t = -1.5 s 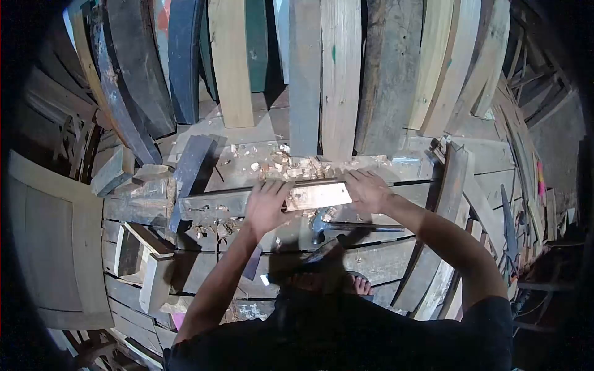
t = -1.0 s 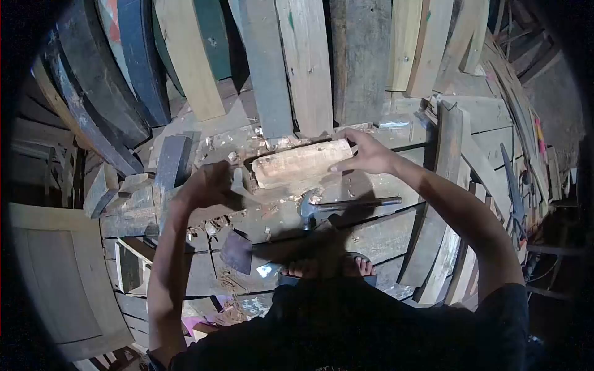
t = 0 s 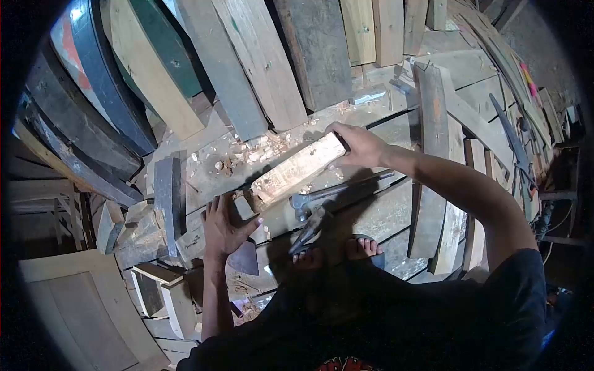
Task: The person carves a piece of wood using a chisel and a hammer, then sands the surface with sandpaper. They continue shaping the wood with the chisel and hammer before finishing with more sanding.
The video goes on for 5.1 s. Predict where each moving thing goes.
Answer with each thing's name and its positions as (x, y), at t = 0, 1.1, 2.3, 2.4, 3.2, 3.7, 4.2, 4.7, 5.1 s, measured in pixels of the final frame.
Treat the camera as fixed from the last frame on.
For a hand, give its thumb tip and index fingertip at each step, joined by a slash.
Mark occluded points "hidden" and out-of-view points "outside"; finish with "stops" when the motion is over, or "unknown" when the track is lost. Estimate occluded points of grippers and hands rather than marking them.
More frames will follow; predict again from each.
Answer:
wooden-handled chisel: (308, 232) (308, 232) (309, 220) (309, 221) (355, 210) (340, 146) (322, 151) stops
claw hammer: (334, 190) (334, 190) (334, 190) (334, 190) (334, 190) (334, 198) (369, 190) (531, 132) (564, 152)
left hand: (260, 222)/(232, 191) (320, 221)/(302, 172) (308, 244)/(297, 224) (308, 245)/(298, 225) (367, 224)/(365, 200) (366, 148)/(347, 130) (339, 155)/(321, 137) (328, 150)/(318, 139) (327, 150)/(319, 140)
right hand: (334, 164)/(330, 133) (337, 168)/(336, 137) (327, 155)/(325, 126) (325, 156)/(326, 128) (356, 202)/(343, 183) (344, 203)/(334, 196) (372, 185)/(377, 194) (535, 121)/(498, 141) (569, 145)/(525, 164)

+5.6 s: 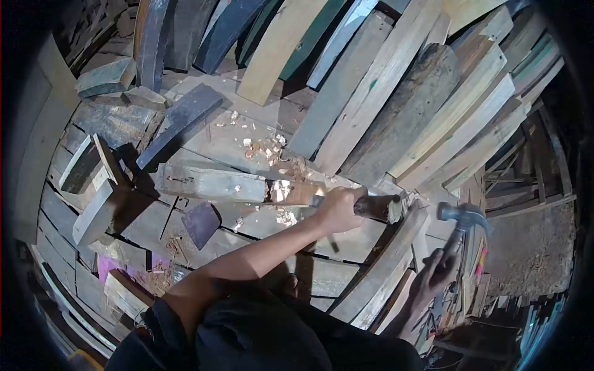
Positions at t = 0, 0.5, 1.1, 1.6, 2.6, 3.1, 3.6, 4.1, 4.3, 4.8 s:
wooden-handled chisel: (356, 205) (353, 203) (358, 206) (357, 205) (277, 183) (237, 177) (312, 210) (300, 182) (300, 184) (291, 200)
claw hammer: (455, 241) (462, 239) (483, 254) (467, 244) (434, 261) (371, 239) (351, 252) (350, 258) (348, 256) (344, 262)
left hand: (365, 210)/(363, 199) (359, 213)/(364, 196) (363, 212)/(364, 201) (362, 211)/(364, 197) (297, 178)/(293, 182) (254, 175)/(252, 175) (299, 218)/(316, 204) (300, 206)/(300, 176) (297, 205)/(307, 185) (294, 212)/(300, 197)
right hand: (445, 248)/(439, 256) (462, 254)/(442, 258) (476, 265)/(462, 267) (461, 262)/(449, 260) (433, 274)/(417, 279) (364, 249)/(359, 259) (336, 260)/(335, 258) (336, 270)/(336, 268) (343, 275)/(340, 278) (336, 276)/(334, 277)

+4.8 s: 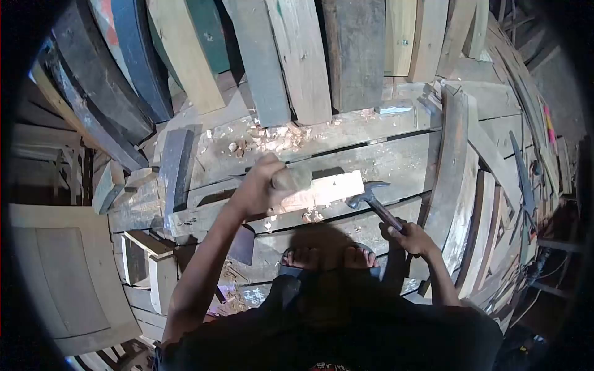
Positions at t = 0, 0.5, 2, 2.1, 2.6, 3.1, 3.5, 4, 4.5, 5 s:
wooden-handled chisel: (281, 182) (251, 156) (359, 189) (356, 186) (342, 174) (345, 180) stops
claw hammer: (383, 213) (382, 218) (383, 225) (383, 224) (436, 185) (483, 176) (579, 185) hidden hidden hidden
left hand: (292, 192)/(288, 173) (280, 154)/(269, 146) (382, 202)/(370, 167) (380, 202)/(368, 168) (366, 178)/(354, 157) (372, 186)/(357, 170) (378, 190)/(361, 169) (373, 189)/(359, 170) (381, 191)/(358, 169) (381, 192)/(355, 168)
right hand: (389, 229)/(391, 228) (384, 234)/(388, 238) (380, 236)/(386, 242) (381, 236)/(387, 241) (448, 206)/(444, 221) (488, 217)/(486, 205) (542, 205)/(533, 198) unknown

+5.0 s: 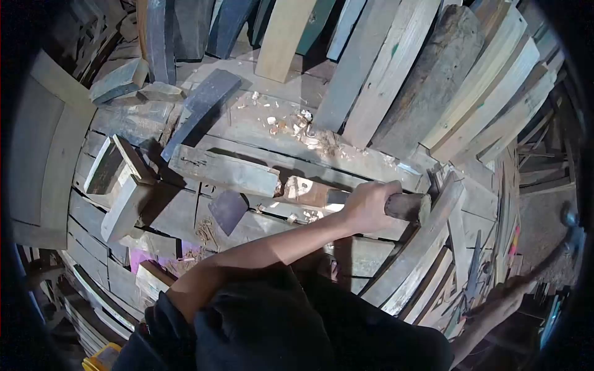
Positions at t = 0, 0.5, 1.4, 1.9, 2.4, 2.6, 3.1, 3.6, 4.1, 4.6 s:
wooden-handled chisel: (383, 204) (380, 205) (382, 224) (377, 204) (377, 201) (377, 193) (379, 186) (378, 183) stops
claw hammer: (548, 260) (505, 241) (476, 250) (468, 245) (464, 244) (465, 245) (494, 230) (528, 225) (546, 244) (541, 249)
left hand: (405, 220)/(393, 196) (398, 215)/(394, 199) (389, 236)/(396, 218) (395, 219)/(392, 195) (396, 219)/(389, 191) (395, 204)/(391, 186) (393, 194)/(394, 177) (391, 193)/(391, 177) (392, 186)/(386, 177) (401, 194)/(386, 180)
right hand: (529, 282)/(512, 283) (493, 277)/(484, 277) (462, 284)/(463, 283) (457, 282)/(460, 278) (456, 280)/(456, 278) (457, 282)/(460, 279) (473, 251)/(473, 245) (494, 248)/(482, 254) (530, 256)/(508, 254) (532, 256)/(514, 260)

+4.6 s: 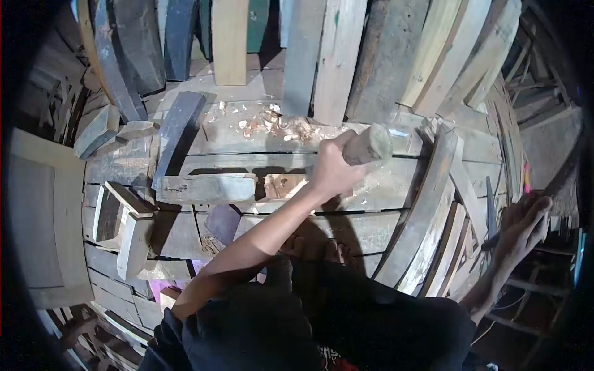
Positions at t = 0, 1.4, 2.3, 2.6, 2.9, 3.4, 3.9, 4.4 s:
wooden-handled chisel: (348, 154) (250, 188) (260, 215) (284, 231) (325, 230) (386, 217) (396, 201) (389, 199)
claw hammer: (552, 185) (378, 195) (365, 209) (370, 206) (370, 214) stops
folded sandpaper: (222, 224) (222, 224) (222, 224) (222, 224) (222, 224) (222, 224) (224, 224) (242, 240)
left hand: (378, 161)/(359, 151) (284, 176)/(280, 177) (281, 228)/(283, 208) (283, 238)/(291, 207) (314, 247)/(327, 216) (279, 225)/(270, 216) (231, 242)/(209, 221) (235, 259)/(229, 228)
right hand: (543, 197)/(523, 205) (388, 214)/(387, 229) (374, 232)/(379, 233) (376, 223)/(383, 211) (335, 244)/(339, 216) (435, 216)/(422, 217) (408, 215)/(397, 217) (390, 227)/(409, 208)

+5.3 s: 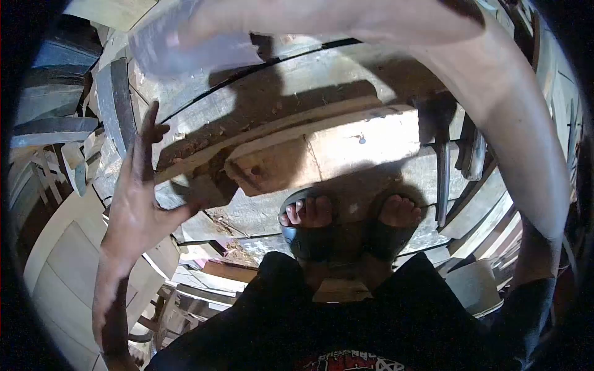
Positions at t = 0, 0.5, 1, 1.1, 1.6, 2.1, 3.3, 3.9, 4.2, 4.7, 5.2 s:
notched wooden beam: (243, 173) (223, 161) (219, 214) (219, 214) (219, 214) (219, 214) (205, 200) (210, 206) (207, 196) stops
folded sandpaper: (190, 45) hidden hidden hidden hidden hidden (405, 223) (317, 163) (300, 150) (297, 159) (364, 137)
left hand: (204, 200)/(160, 105) (195, 207)/(150, 155) (213, 286)/(166, 286) (220, 313)/(176, 311) outside outside (290, 199)/(233, 165) (287, 221)/(242, 151) (281, 219)/(241, 169) (281, 217)/(240, 174) (282, 215)/(243, 166)

